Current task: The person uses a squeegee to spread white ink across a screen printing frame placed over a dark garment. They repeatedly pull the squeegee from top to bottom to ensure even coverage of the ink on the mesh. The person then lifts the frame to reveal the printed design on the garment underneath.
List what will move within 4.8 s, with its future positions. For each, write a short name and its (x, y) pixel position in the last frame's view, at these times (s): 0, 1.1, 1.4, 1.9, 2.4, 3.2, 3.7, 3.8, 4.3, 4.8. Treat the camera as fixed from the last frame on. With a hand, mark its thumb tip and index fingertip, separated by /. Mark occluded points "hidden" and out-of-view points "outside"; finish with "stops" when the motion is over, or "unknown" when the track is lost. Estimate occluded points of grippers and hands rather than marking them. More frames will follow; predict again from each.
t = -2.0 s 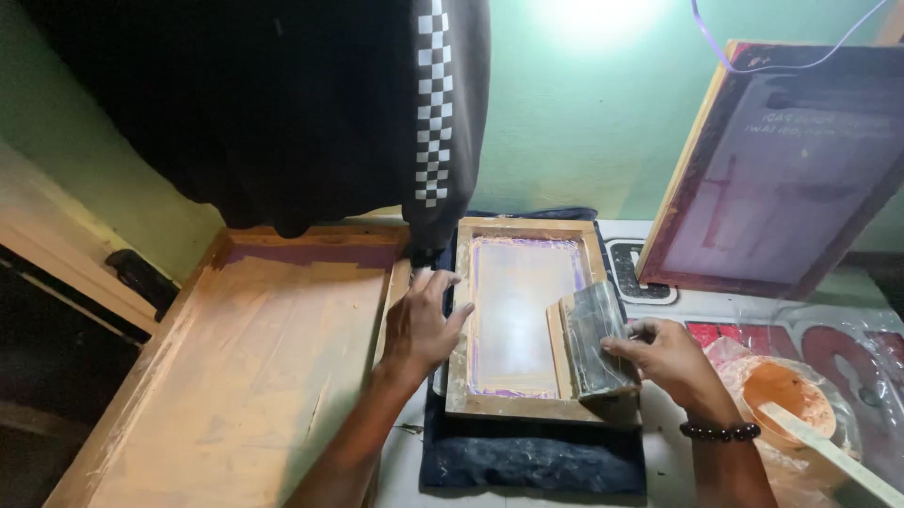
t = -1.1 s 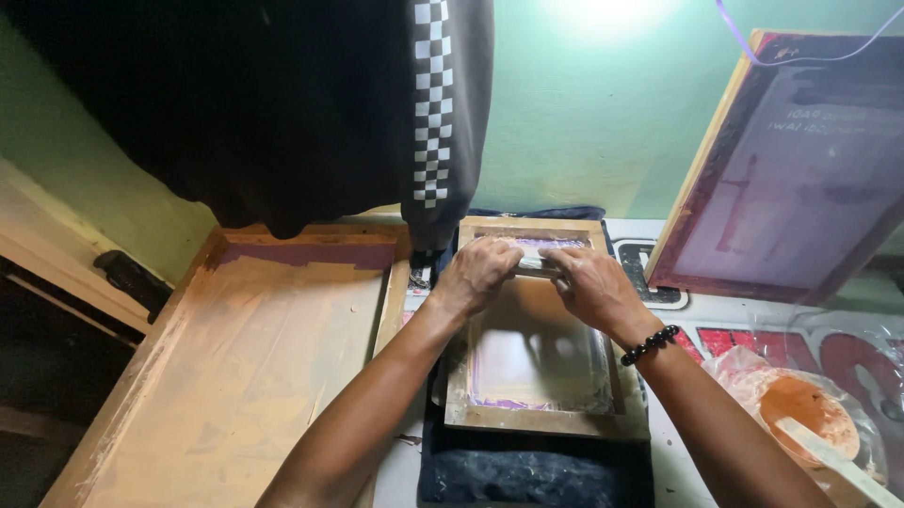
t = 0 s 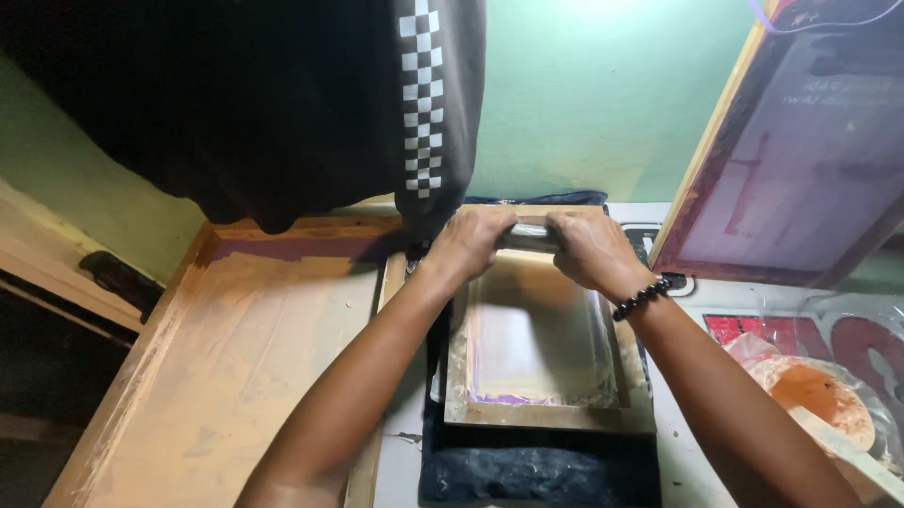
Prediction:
metal-handled squeegee: (528, 237) (537, 281) (531, 308) (519, 239) (535, 341) (525, 267) (516, 277) (522, 310) (523, 282) (524, 238)
left hand: (489, 248)/(512, 229) (502, 295)/(507, 281) (490, 331)/(506, 311) (491, 252)/(501, 236) (486, 365)/(508, 340) (479, 284)/(498, 258) (479, 291)/(491, 270) (480, 321)/(493, 308) (486, 299)/(497, 289) (481, 243)/(497, 233)
right hand: (554, 259)/(555, 238) (559, 295)/(564, 285) (561, 326)/(554, 309) (523, 260)/(535, 239) (557, 360)/(561, 346) (555, 285)/(560, 272) (530, 295)/(539, 277) (542, 336)/(545, 315) (549, 289)/(544, 282) (549, 253)/(551, 243)

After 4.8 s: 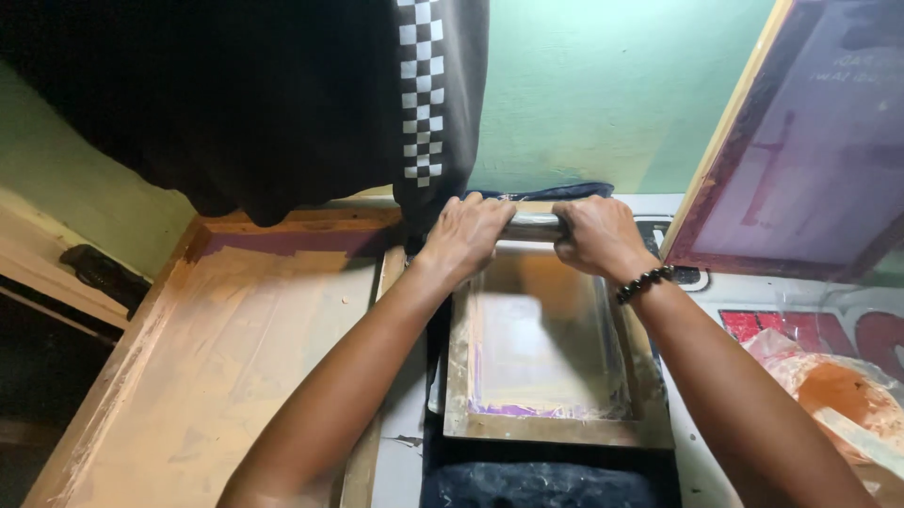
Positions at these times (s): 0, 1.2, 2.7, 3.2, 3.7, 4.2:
metal-handled squeegee: (535, 227) (539, 267) (548, 278) (541, 270) (522, 262) (551, 346)
left hand: (490, 232)/(507, 222) (498, 283)/(510, 266) (506, 287)/(511, 277) (488, 271)/(505, 259) (485, 271)/(492, 252) (498, 360)/(513, 336)
right hand: (562, 243)/(564, 232) (563, 278)/(564, 270) (574, 296)/(573, 278) (577, 292)/(583, 279) (540, 283)/(551, 264) (574, 367)/(585, 342)

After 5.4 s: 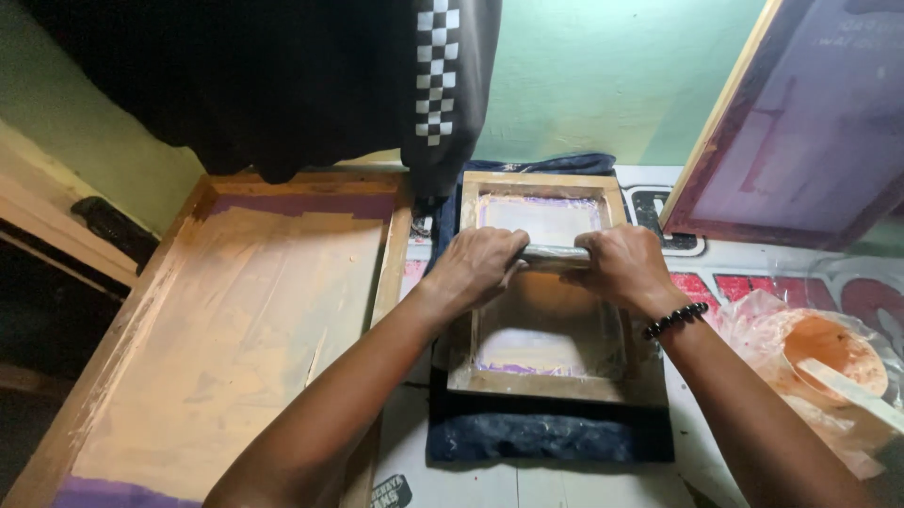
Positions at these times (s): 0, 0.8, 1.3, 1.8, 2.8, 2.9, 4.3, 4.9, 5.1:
metal-handled squeegee: (554, 258) (543, 292) (541, 198) (545, 318) (562, 336) (557, 316) (529, 240) (555, 296) (543, 242)
left hand: (521, 265)/(517, 251) (497, 305)/(505, 286) (506, 208)/(508, 192) (506, 335)/(504, 321) (516, 347)/(516, 336) (513, 329)/(516, 312) (497, 245)/(496, 230) (512, 311)/(511, 294) (501, 256)/(506, 242)
right hand: (573, 279)/(585, 261) (586, 306)/(573, 292) (552, 219)/(569, 201) (582, 334)/(570, 314) (609, 354)/(604, 336) (599, 340)/(588, 312) (548, 264)/(564, 244) (584, 315)/(596, 300) (572, 257)/(573, 246)

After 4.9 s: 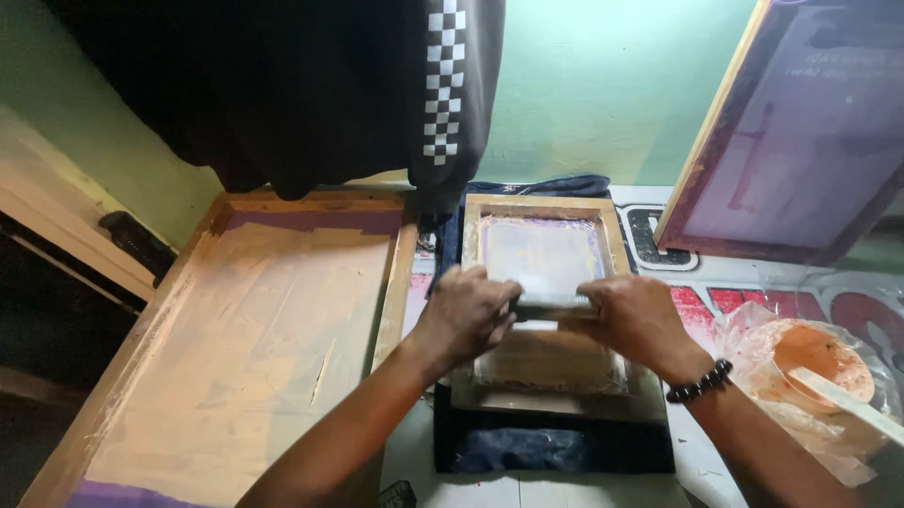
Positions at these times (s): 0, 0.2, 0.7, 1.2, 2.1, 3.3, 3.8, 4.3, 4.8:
metal-handled squeegee: (549, 306) (539, 258) (543, 211) (542, 267) (527, 216) (533, 349) (542, 356) (552, 234) (534, 275)
left hand: (509, 321)/(508, 304) (499, 271)/(504, 258) (508, 220)/(512, 205) (505, 263)/(507, 263) (496, 220)/(502, 204) (496, 365)/(496, 349) (504, 372)/(502, 355) (517, 244)/(519, 225) (501, 290)/(506, 283)
right hand: (577, 325)/(588, 310) (566, 272)/(567, 261) (568, 227)/(572, 212) (568, 277)/(572, 270) (546, 233)/(557, 222) (566, 363)/(571, 352) (585, 384)/(588, 368) (583, 258)/(588, 245) (574, 292)/(565, 283)

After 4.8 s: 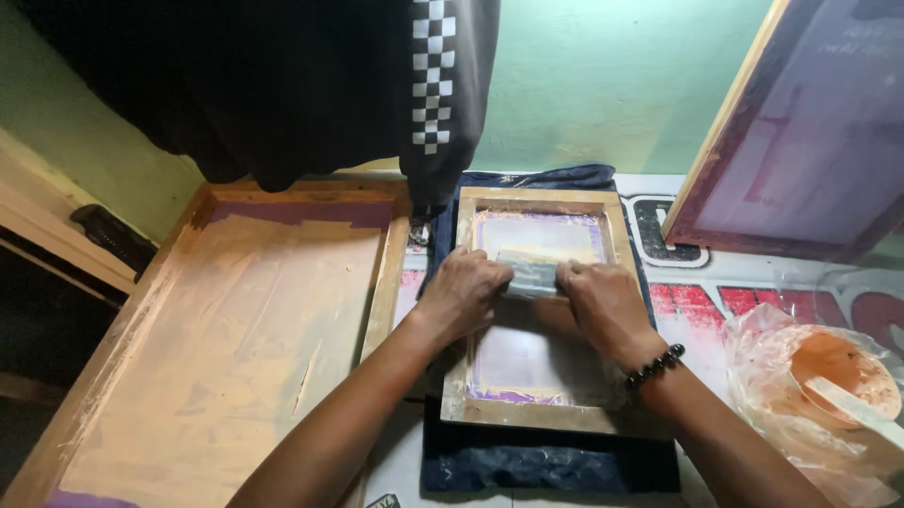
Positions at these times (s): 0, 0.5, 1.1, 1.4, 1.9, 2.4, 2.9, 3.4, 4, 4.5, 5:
metal-handled squeegee: (533, 277) (535, 281) (538, 265) (549, 251) (551, 235) (550, 224) (534, 227) (544, 318) (535, 298) (538, 215) (538, 299)
left hand: (497, 293)/(502, 285) (489, 315)/(500, 293) (497, 280)/(499, 270) (506, 265)/(523, 236) (515, 248)/(517, 239) (506, 236)/(515, 221) (502, 233)/(506, 222) (499, 326)/(502, 314) (490, 320)/(496, 305) (504, 221)/(506, 210) (495, 307)/(496, 296)
right hand: (575, 294)/(566, 285) (575, 292)/(566, 287) (581, 278)/(572, 274) (581, 268)/(579, 264) (589, 249)/(583, 241) (585, 245)/(584, 231) (553, 244)/(563, 231) (574, 339)/(577, 324) (572, 325)/(564, 304) (560, 239)/(569, 220) (568, 313)/(562, 297)

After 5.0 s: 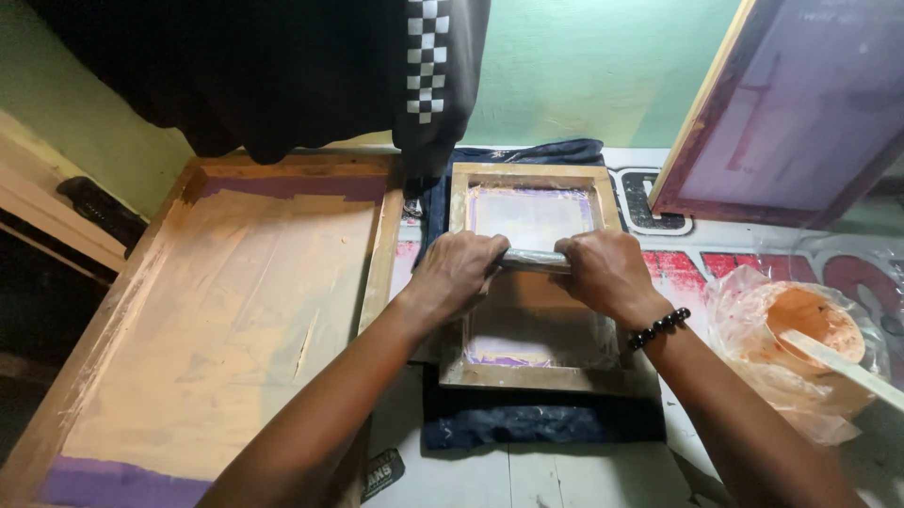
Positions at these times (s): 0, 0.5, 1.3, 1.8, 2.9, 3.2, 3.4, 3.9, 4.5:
metal-handled squeegee: (534, 261) (545, 258) (512, 225) (531, 319) (536, 193) (530, 252) (542, 293) (537, 279) (532, 194)
left hand: (493, 268)/(494, 258) (505, 266)/(504, 255) (478, 235)/(479, 217) (493, 335)/(489, 319) (495, 203)/(498, 190) (485, 261)/(484, 246) (499, 303)/(497, 289) (485, 301)/(497, 280) (499, 196)/(501, 180)
right hand: (563, 275)/(557, 260) (570, 288)/(579, 263) (537, 244)/(542, 229) (573, 337)/(570, 319) (554, 211)/(563, 196) (554, 273)/(564, 258) (573, 319)/(576, 299) (585, 302)/(569, 281) (559, 215)/(569, 202)

